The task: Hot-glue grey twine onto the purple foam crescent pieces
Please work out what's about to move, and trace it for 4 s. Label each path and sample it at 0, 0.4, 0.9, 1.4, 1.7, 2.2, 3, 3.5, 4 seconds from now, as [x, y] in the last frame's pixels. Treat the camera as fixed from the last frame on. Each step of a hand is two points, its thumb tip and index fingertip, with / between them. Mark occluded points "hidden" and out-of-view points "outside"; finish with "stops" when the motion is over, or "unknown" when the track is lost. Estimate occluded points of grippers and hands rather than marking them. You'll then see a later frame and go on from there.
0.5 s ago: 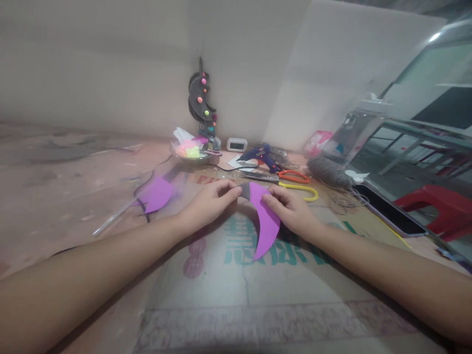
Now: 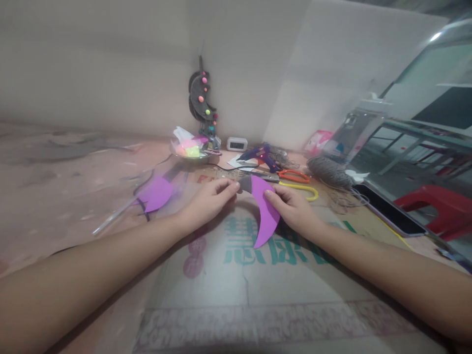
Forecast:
purple foam crescent with grey twine: [265, 203] [265, 211] [264, 212] [264, 211] [266, 205] [267, 202] [267, 204] [267, 206] [265, 208]
left hand: [239, 184]/[234, 202] [247, 198]/[245, 202] [250, 203]/[243, 213] [248, 196]/[241, 208] [241, 185]/[235, 203] [242, 192]/[241, 179] [239, 192]/[241, 181] [240, 193]/[240, 180] [239, 191]/[241, 184]
right hand: [265, 192]/[263, 202] [260, 199]/[266, 211] [259, 203]/[269, 214] [259, 200]/[267, 212] [262, 194]/[263, 204] [264, 189]/[263, 200] [264, 191]/[265, 203] stops

